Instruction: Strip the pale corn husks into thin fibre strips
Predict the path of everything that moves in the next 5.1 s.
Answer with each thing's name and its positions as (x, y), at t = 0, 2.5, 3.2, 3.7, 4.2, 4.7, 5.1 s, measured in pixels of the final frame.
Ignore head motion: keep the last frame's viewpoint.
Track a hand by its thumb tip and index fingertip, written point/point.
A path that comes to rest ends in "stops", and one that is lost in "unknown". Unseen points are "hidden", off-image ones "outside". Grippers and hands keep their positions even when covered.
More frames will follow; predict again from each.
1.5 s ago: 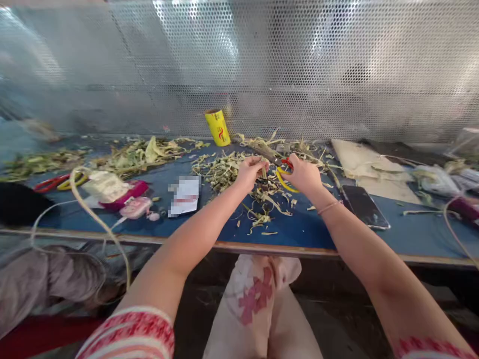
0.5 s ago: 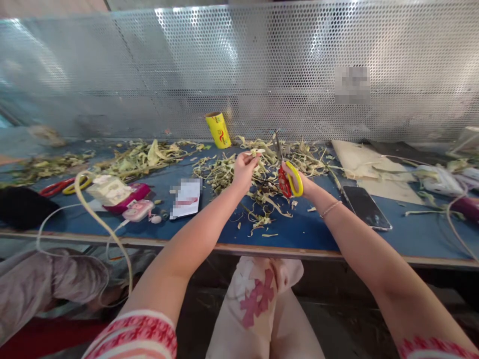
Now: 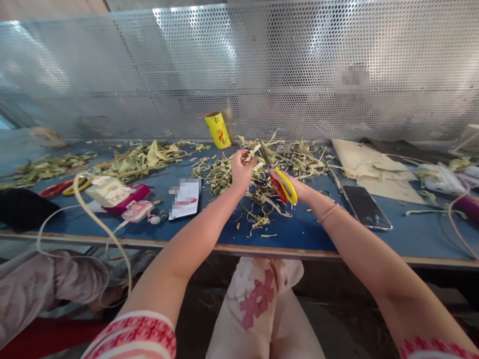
red and yellow handled scissors: (277, 177) hidden (292, 184) stops
white earbud: hidden hidden hidden hidden (208, 249) (182, 226) (192, 212)
left hand: (259, 156)/(249, 156) (267, 161)/(258, 159) (253, 150)/(251, 140) unknown

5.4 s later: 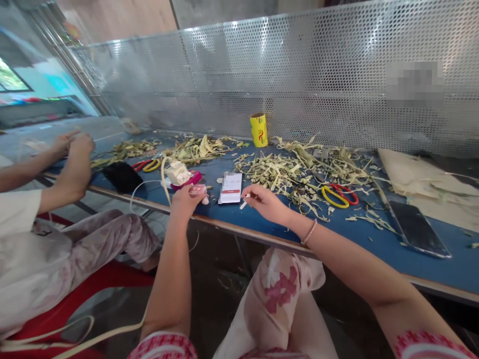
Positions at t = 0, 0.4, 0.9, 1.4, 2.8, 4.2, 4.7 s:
white earbud: (245, 200) (214, 209) hidden hidden hidden hidden hidden
pink earbud case with charm: (197, 191) (210, 202) (230, 215) (235, 220) (199, 191) stops
left hand: (205, 194)/(194, 186) (219, 208)/(205, 191) (240, 224)/(218, 205) (245, 227)/(225, 206) (242, 173)/(239, 177) (293, 163)/(292, 165) (282, 155)/(280, 158)
right hand: (245, 199)/(242, 200) (217, 206)/(211, 209) (234, 197)/(226, 196) (238, 204)/(224, 202) (326, 162)/(335, 176) (341, 158)/(336, 164) (336, 164)/(331, 164)

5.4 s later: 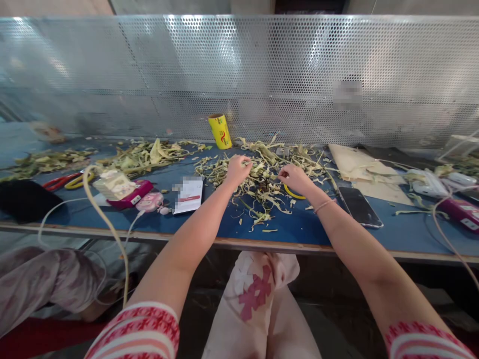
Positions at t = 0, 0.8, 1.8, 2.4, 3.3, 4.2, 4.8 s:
pale green corn husk strip: (248, 163) (262, 164) (260, 163) (261, 162) (263, 175) (262, 177) (263, 180)
left hand: (251, 163)/(251, 162) (266, 167)/(262, 164) (261, 160)/(259, 159) (261, 158)/(258, 159) (271, 169)/(272, 162) (270, 174)/(268, 170) (271, 175)/(268, 173)
right hand: (279, 177)/(280, 179) (277, 169)/(280, 171) (273, 172)/(276, 174) (274, 172)/(277, 173) (279, 162)/(276, 163) (277, 167)/(277, 170) (278, 170)/(277, 173)

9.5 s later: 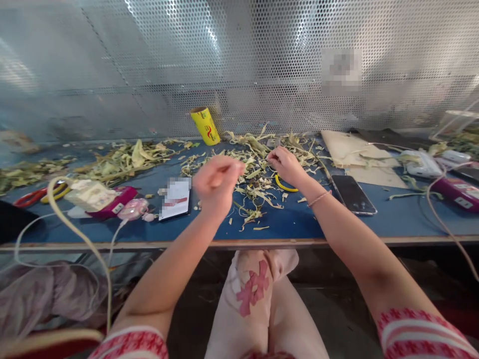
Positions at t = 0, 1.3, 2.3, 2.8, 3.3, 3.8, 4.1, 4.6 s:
pale green corn husk strip: (254, 177) (254, 177) (260, 164) stops
left hand: (244, 162)/(246, 163) (256, 160)/(253, 162) (262, 163)/(262, 169) (261, 168)/(258, 167) (261, 168)/(261, 167) (264, 166)/(261, 166) (265, 167)/(260, 166) (261, 169)/(257, 167)
right hand: (271, 159)/(270, 162) (271, 161)/(271, 163) (264, 165)/(264, 167) stops

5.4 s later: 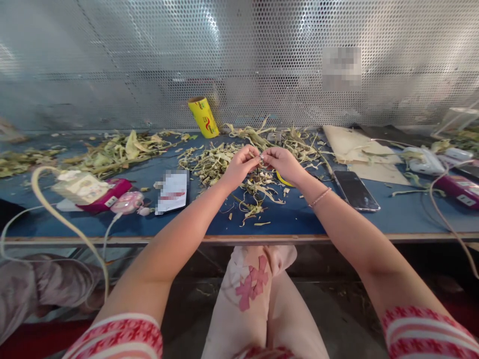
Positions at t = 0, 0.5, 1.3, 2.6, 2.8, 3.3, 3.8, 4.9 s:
right hand: (259, 156)/(262, 161) (262, 158)/(263, 162) (260, 160)/(262, 163) (259, 159)/(261, 162) (259, 159)/(261, 162) (264, 152)/(267, 155) (269, 158)/(269, 159) (270, 161)/(269, 162)

